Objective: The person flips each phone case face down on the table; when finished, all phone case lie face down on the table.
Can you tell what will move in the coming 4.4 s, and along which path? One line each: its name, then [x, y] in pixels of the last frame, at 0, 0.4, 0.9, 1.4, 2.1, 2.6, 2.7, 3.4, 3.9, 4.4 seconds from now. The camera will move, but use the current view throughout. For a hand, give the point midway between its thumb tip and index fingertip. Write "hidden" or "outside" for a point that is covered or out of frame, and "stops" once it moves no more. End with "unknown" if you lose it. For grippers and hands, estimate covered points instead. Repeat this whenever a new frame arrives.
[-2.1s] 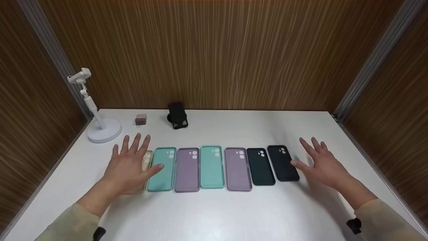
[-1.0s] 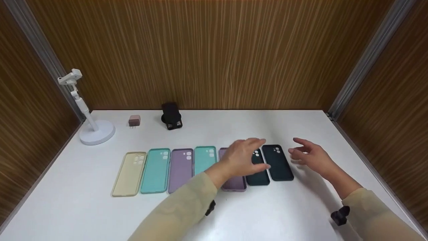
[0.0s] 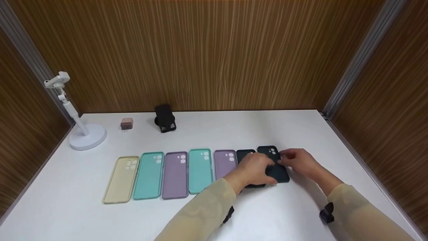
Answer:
left hand: [279, 171] [278, 170] [277, 166] [284, 159] [282, 160] [279, 156] [279, 156] [276, 155] [273, 153] [271, 155]
right hand: [282, 155] [282, 156] [283, 153] [285, 151] [281, 149] [280, 150] [280, 150] [276, 150] stops

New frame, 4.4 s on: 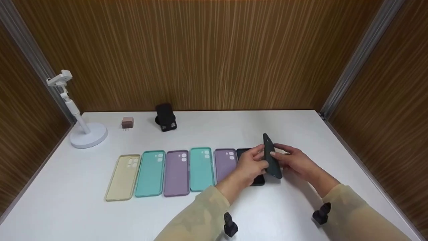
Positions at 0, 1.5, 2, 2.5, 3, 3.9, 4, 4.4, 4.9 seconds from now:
left hand: [271, 153] [273, 160] [273, 162] [274, 162] [274, 162] [269, 151] [264, 151] [250, 154] [248, 161]
right hand: [276, 147] [285, 150] [284, 151] [284, 152] [284, 153] [282, 149] [279, 149] [266, 154] [262, 159]

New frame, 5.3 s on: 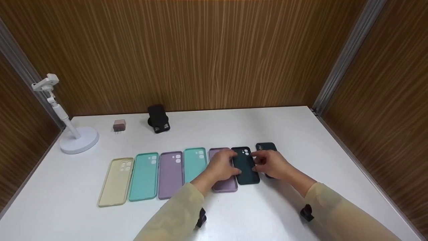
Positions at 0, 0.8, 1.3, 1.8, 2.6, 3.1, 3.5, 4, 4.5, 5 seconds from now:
dark green phone case: [245, 165] [245, 164] [245, 163] [245, 161] [244, 159] [243, 160] [242, 160] [244, 157] [248, 156] [250, 157]
left hand: [242, 161] [243, 160] [254, 163] [256, 164] [256, 157] [253, 155] [250, 155] [247, 152] stops
right hand: [256, 160] [257, 155] [257, 154] [255, 153] [255, 150] [252, 149] [249, 150] [250, 150] [257, 149] [260, 148]

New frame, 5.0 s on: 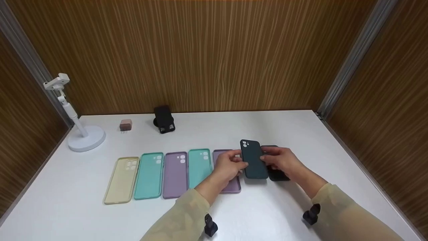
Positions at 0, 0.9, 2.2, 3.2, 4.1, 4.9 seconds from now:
left hand: [249, 156] [248, 160] [248, 157] [222, 162] stops
right hand: [264, 151] [263, 154] [262, 155] [240, 162] [237, 168] [237, 168]

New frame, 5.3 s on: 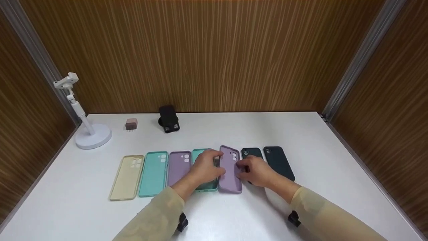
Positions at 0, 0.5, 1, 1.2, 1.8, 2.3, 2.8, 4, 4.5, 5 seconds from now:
purple phone case: [230, 170] [231, 170] [232, 169] [233, 169] [235, 170] [236, 170] [238, 170] [233, 161] [232, 163] [231, 164]
left hand: [226, 159] [227, 158] [230, 158] [231, 158] [239, 160] [241, 163] [240, 166] [225, 153] stops
right hand: [241, 168] [238, 168] [240, 161] [240, 158] [238, 157] [237, 158] [241, 156] [245, 151] stops

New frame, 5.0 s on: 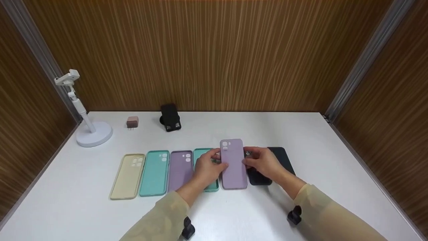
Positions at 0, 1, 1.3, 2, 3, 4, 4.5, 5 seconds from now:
left hand: [228, 154] [228, 157] [229, 158] [229, 159] [203, 155] [203, 158] [203, 156] [204, 154]
right hand: [246, 153] [245, 157] [245, 157] [244, 158] [219, 160] [218, 164] [219, 160] [220, 157]

